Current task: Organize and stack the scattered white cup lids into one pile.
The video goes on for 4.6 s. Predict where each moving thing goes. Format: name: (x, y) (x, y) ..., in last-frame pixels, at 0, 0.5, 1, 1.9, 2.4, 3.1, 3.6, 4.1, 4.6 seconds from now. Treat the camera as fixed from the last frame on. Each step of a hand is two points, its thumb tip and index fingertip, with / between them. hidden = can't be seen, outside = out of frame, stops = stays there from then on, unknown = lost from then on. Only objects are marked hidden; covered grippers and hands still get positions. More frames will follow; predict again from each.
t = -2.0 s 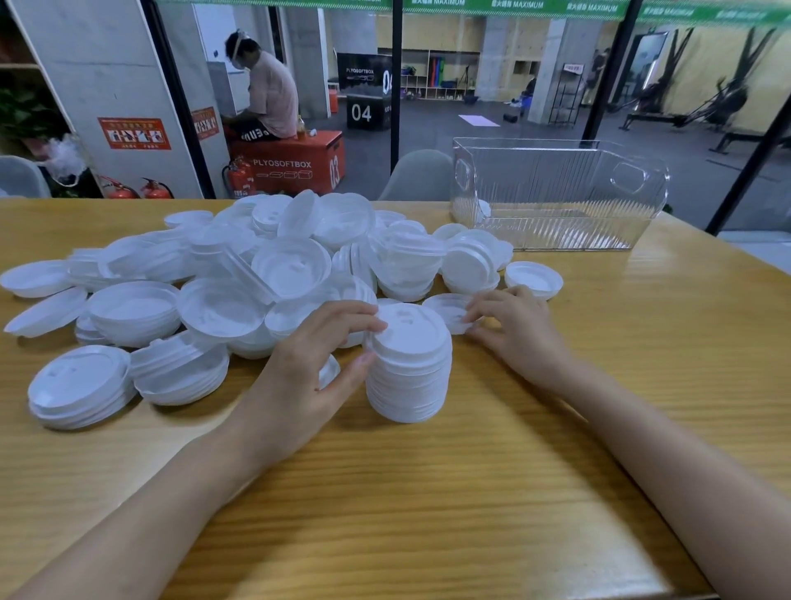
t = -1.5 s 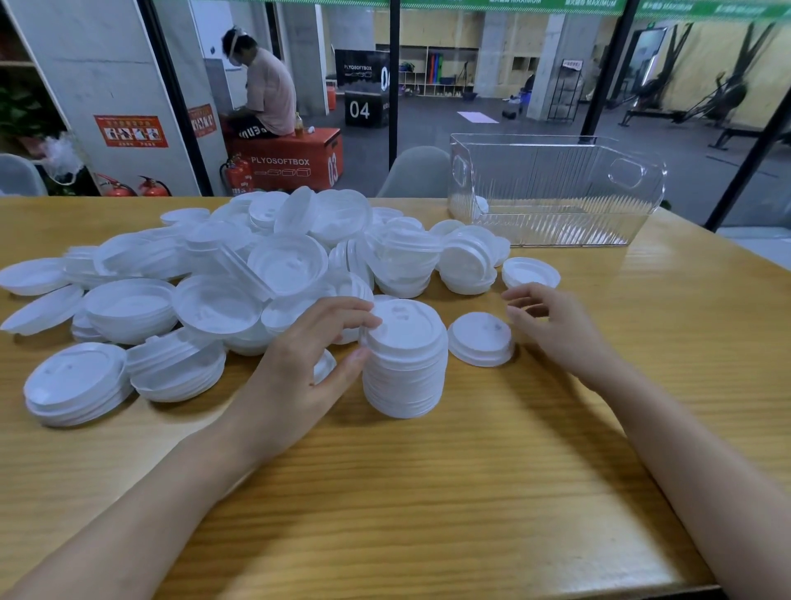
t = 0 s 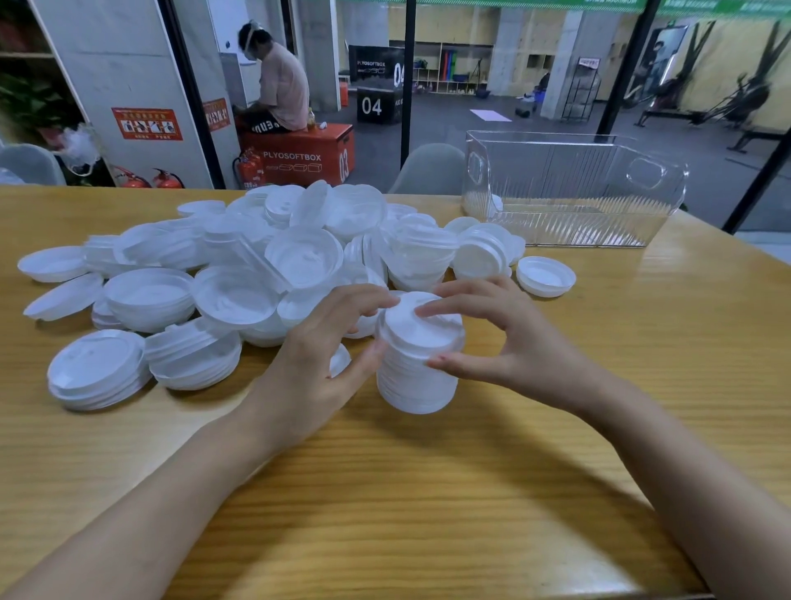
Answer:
white cup lid: (545, 276) (545, 276) (540, 275) (492, 318) (488, 328) (488, 321) (487, 277) (422, 311) (424, 316)
left hand: (384, 341)/(398, 302) (388, 348)/(405, 317) (388, 346)/(405, 317) (387, 345)/(404, 318) (387, 345)/(403, 318) (386, 346)/(403, 318) (387, 345)/(399, 300) (381, 336)/(392, 295) (385, 341)/(397, 309)
right hand: (429, 360)/(416, 312) (456, 318)/(441, 287) (540, 290)/(555, 269) (520, 303)/(511, 297) (486, 354)/(477, 316) (483, 339)/(482, 317) (492, 293)/(490, 274) (437, 342)/(423, 310) (441, 347)/(430, 318)

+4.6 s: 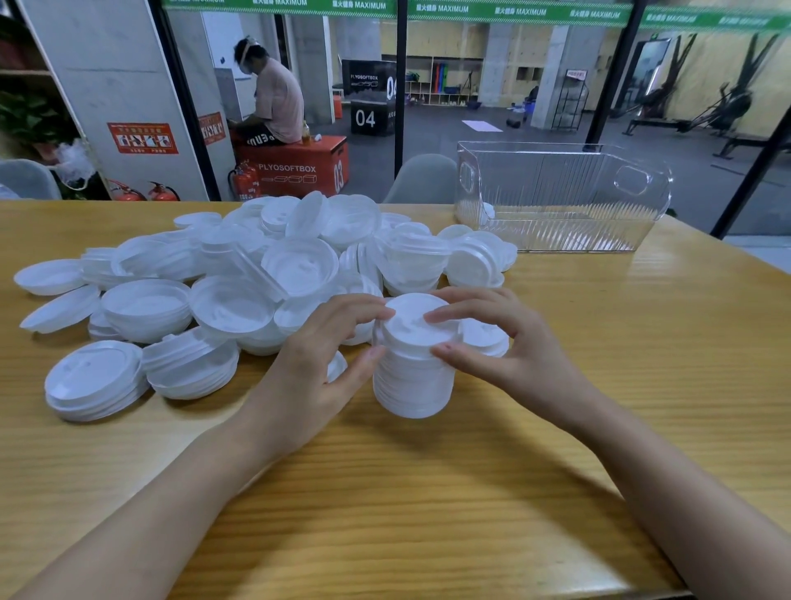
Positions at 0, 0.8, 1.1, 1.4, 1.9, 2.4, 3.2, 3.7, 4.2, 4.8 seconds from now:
white cup lid: (484, 336) (479, 322) (437, 297) (416, 314) stops
small stack of white cup lids: (335, 365) (335, 365) (335, 365) (335, 365) (335, 365) (335, 365) (319, 384) (322, 380) (317, 388) (318, 361)
left hand: (380, 346)/(392, 315) (381, 346)/(392, 314) (379, 346)/(379, 292) (375, 343)/(381, 294) (366, 340)/(378, 306) (323, 400)/(306, 353) (323, 403)/(303, 365) (334, 405)/(318, 348) (334, 411)/(315, 359) (328, 389)/(312, 334)
right hand: (435, 351)/(424, 323) (470, 339)/(472, 312) (449, 325)/(437, 286) (428, 347)/(416, 302) (430, 357)/(429, 279) (439, 375)/(452, 296) (440, 375)/(448, 304) (440, 378)/(448, 304) (441, 380)/(448, 303) (467, 346)/(473, 306)

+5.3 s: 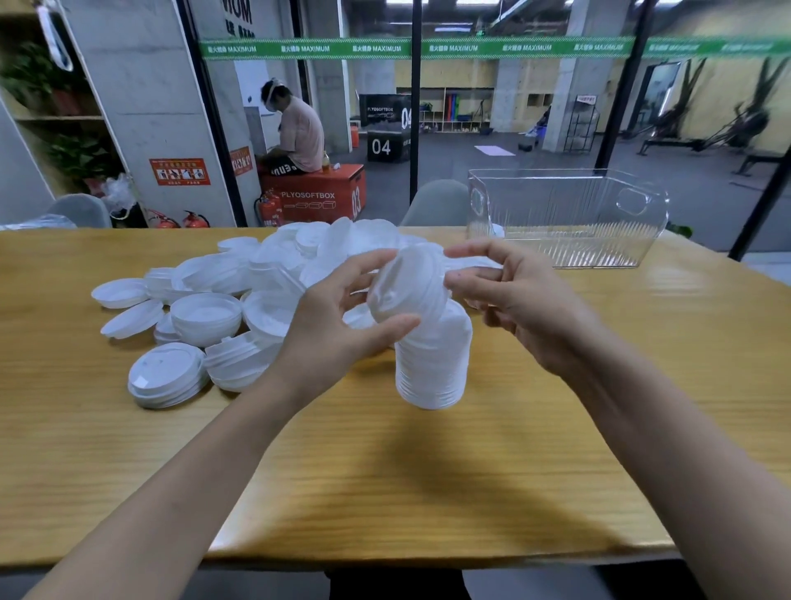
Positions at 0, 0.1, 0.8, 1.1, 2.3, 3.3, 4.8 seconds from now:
small stack of white cup lids: (407, 286) (406, 276) (386, 284) (388, 292) (436, 310) stops
white cup lid: (471, 271) (479, 274) (432, 307) (437, 313) hidden hidden hidden
small stack of white cup lids: (340, 318) (340, 318) (340, 318) (340, 318) (340, 318) (349, 314) (368, 346)
left hand: (416, 320)/(400, 254) (414, 304)/(398, 252) (395, 302)/(389, 275) (400, 311)/(385, 276) (443, 341)/(430, 293) (340, 336)/(357, 289) (387, 371)/(365, 322)
right hand: (439, 282)/(441, 260) (453, 283)/(451, 260) (441, 325)/(429, 291) (450, 340)/(444, 304) (471, 327)/(457, 300) (466, 337)/(462, 296) (467, 403)/(493, 299)

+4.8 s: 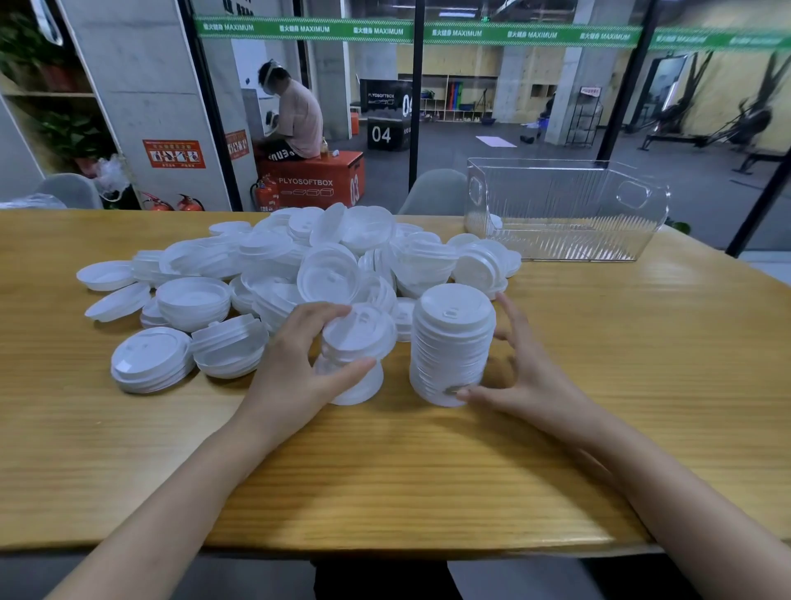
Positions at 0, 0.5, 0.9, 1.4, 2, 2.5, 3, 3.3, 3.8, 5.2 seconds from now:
small stack of white cup lids: (358, 335) (457, 298) (457, 305) (457, 301) (457, 301) (457, 301) hidden hidden hidden hidden
small stack of white cup lids: (355, 385) (355, 385) (355, 385) (361, 370) (354, 364) (361, 350) (461, 297) (459, 300) (458, 295) hidden
white cup lid: hidden hidden hidden hidden hidden (333, 361) (333, 361) (333, 361) (333, 361) (461, 290)
left hand: (377, 361)/(356, 310) (475, 326)/(452, 279) (474, 335)/(455, 285) (374, 394)/(368, 342) (372, 398)/(364, 348) (376, 379)/(367, 330) (476, 325)/(459, 281) (476, 326)/(462, 285) (390, 379)/(380, 323) (474, 322)/(459, 278)
right hand: (458, 396)/(488, 290) (496, 347)/(502, 298) (491, 349)/(494, 296) (490, 350)/(494, 297) (491, 352)/(495, 298) (490, 355)/(494, 300) (497, 347)/(505, 293) (493, 349)/(502, 297) (493, 352)/(500, 297) (481, 363)/(511, 294)

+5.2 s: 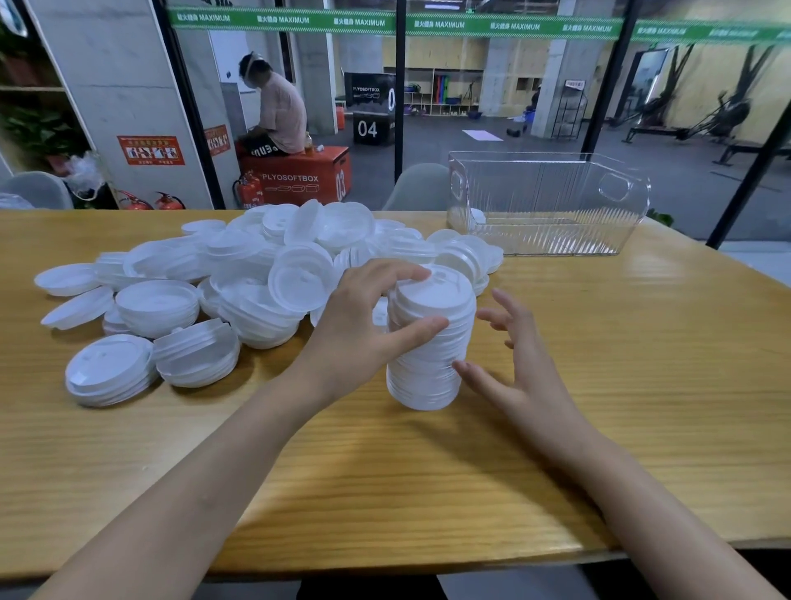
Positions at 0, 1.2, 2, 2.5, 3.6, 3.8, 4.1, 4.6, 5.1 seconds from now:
white cup lid: (433, 291) (377, 261) (377, 261) (377, 261) (377, 261) (377, 261) (377, 261) (377, 261) hidden
small stack of white cup lids: (459, 262) (458, 258) (447, 317) (444, 310) (448, 326) (447, 344) (478, 327) (480, 336) (494, 318)
white cup lid: hidden hidden hidden hidden hidden hidden (452, 364) (438, 385) (413, 227)
left hand: (446, 324)/(432, 278) (371, 287)/(356, 232) (361, 298)/(360, 245) (351, 289)/(349, 240) (421, 368)/(428, 361) (443, 350)/(451, 356) (441, 369)/(438, 382) (455, 404)/(445, 341) (430, 259)/(409, 206)
right hand: (456, 366)/(488, 292) (461, 267)/(471, 236) (449, 342)/(445, 303) (440, 326)/(433, 303) (453, 344)/(457, 316) (456, 370)/(449, 328) (472, 348)/(467, 317) (471, 353)/(473, 322) (478, 335)/(488, 306)

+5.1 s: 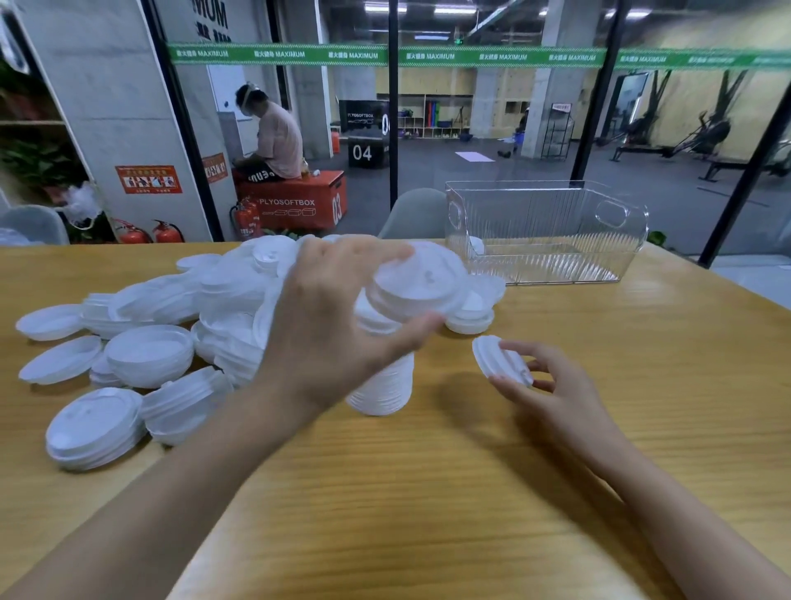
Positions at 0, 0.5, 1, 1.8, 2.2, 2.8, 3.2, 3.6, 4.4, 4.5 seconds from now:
small stack of white cup lids: (502, 361) (496, 366) (428, 289) (374, 298) stops
white cup lid: (418, 280) (380, 298) (373, 297) hidden hidden hidden hidden hidden hidden hidden
small stack of white cup lids: (471, 314) (471, 314) (471, 314) (471, 314) (471, 314) (460, 300) (464, 351) (468, 374) (458, 362) (456, 364)
white cup lid: hidden hidden hidden hidden hidden hidden (484, 305) (471, 338) (489, 320) (489, 320)
left hand: (438, 316)/(413, 256) (396, 324)/(382, 279) (381, 337)/(352, 267) (341, 319)/(346, 284) (342, 321)/(348, 284) (342, 326)/(348, 290) stops
right hand: (486, 380)/(494, 347) (487, 387)/(488, 353) (418, 316)/(418, 276) (368, 330)/(354, 292) (458, 291)/(463, 267) (463, 314)/(468, 295) (474, 324)/(496, 291) (479, 347)/(486, 322) (462, 366)/(460, 349) (459, 365)/(459, 351)

